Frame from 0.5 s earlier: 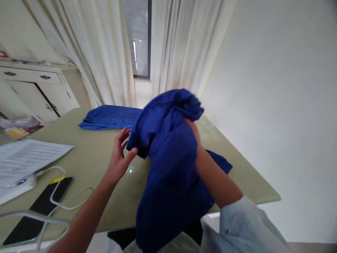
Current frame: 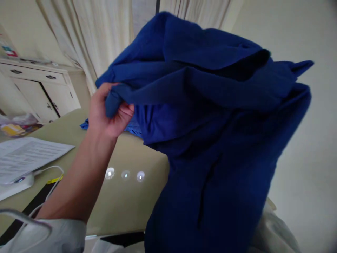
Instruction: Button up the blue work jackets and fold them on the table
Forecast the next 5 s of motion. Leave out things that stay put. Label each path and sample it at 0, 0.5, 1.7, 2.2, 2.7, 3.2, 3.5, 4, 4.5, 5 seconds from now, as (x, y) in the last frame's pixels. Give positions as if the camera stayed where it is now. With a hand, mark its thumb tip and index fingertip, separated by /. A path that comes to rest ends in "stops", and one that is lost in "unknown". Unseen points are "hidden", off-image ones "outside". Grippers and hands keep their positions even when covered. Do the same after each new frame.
blue work jacket with reflective stripes: (211, 123) (176, 161) (175, 176) (179, 170) (176, 169) (173, 170) (176, 170) stops
left hand: (113, 83)/(125, 84) (160, 129)/(149, 114) (168, 154)/(170, 155) (176, 142)/(176, 144) (132, 127)/(126, 117) (165, 143)/(162, 138) (165, 143)/(163, 138) stops

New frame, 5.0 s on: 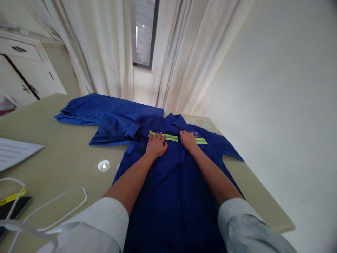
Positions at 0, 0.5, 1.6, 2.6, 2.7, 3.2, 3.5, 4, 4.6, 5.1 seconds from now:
blue work jacket with reflective stripes: (178, 174) (178, 169) (181, 174) (179, 187) (181, 189) (185, 192) (186, 188) (189, 177) (186, 177) (185, 174)
left hand: (167, 143)/(167, 136) (175, 138)/(181, 131) (180, 140)/(180, 134) (185, 167)/(188, 162) (184, 167)/(187, 161) (197, 201)/(196, 184) (192, 180)/(192, 167) (192, 169)/(193, 162) (188, 177)/(189, 165) (190, 182)/(191, 170)
right hand: (183, 135)/(181, 134) (182, 136)/(180, 136) (186, 159)/(185, 160) (201, 212)/(192, 213) (206, 233)/(197, 233) (201, 251)/(202, 241) (207, 215)/(201, 204) (191, 202)/(192, 193) (191, 198)/(192, 194) (194, 191)/(191, 187)

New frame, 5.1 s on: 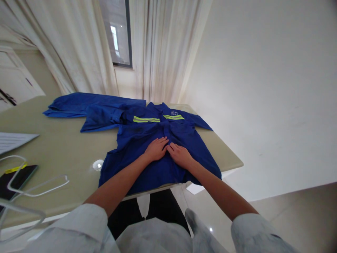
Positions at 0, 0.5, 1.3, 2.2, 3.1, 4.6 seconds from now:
left hand: (167, 147)/(169, 141) (169, 148)/(169, 141) (177, 166)/(175, 164) (173, 174)/(176, 176) (169, 176)/(168, 179) (134, 135)/(130, 127)
right hand: (169, 152)/(168, 151) (178, 182)/(178, 185) (183, 177)/(180, 179) (178, 176)/(175, 175) (185, 176)/(179, 173) (187, 134)/(189, 133)

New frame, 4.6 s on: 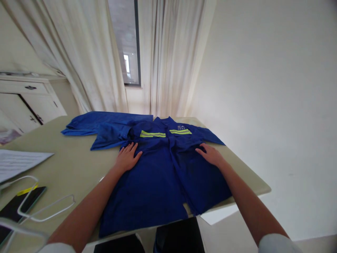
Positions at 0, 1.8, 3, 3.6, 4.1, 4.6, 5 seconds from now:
left hand: (141, 151)/(137, 143) (133, 128)/(130, 124) (163, 151)/(162, 139) (173, 135)/(169, 136) (177, 146)/(178, 145) (167, 230)/(169, 189) (164, 168)/(164, 168)
right hand: (197, 149)/(199, 148) (206, 148)/(206, 147) (206, 148)/(206, 147) (206, 148)/(206, 147) (206, 148)/(206, 146) (185, 205)/(179, 183) (194, 220)/(182, 194)

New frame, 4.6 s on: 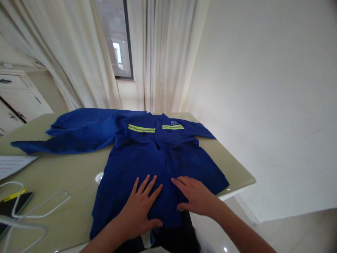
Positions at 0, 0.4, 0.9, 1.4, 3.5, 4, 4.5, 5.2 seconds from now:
blue work jacket with reflective stripes: (161, 158) (160, 162) (161, 160) (158, 159) (160, 166) (152, 168) (156, 165) (162, 161)
left hand: (161, 224)/(163, 186) (158, 166)/(158, 167) (164, 153)/(162, 146) (165, 154)/(163, 145) (125, 131)/(126, 126) (115, 135)/(113, 139) (153, 172)/(148, 171) (171, 220)/(179, 216)
right hand: (177, 201)/(172, 180) (185, 215)/(174, 192) unknown

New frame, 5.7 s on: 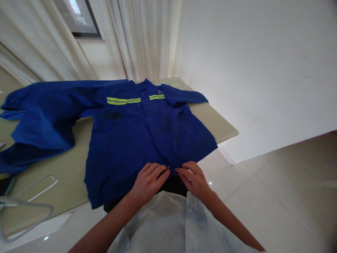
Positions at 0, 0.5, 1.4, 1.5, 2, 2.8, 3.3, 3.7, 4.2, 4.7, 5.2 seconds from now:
blue work jacket with reflective stripes: (150, 129) (150, 129) (150, 129) (150, 129) (149, 131) (144, 134) (145, 136) (147, 133) stops
left hand: (165, 175)/(170, 172) (166, 173)/(170, 170) (168, 174)/(171, 175) (169, 175)/(172, 175) (169, 180)/(173, 179) (172, 185)/(175, 184) (169, 181)/(172, 175) (177, 180)/(178, 177) (179, 181)/(179, 179) (177, 181)/(178, 178) (178, 183)/(178, 180)
right hand: (181, 172)/(175, 170) (179, 173)/(174, 171) (177, 174)/(175, 178) (177, 174)/(175, 177) (173, 176)/(166, 170) (167, 165)/(169, 162) (169, 158)/(172, 154) (171, 149)/(168, 138) (174, 136)/(164, 129) (160, 131)/(157, 129) (175, 170)/(170, 163)

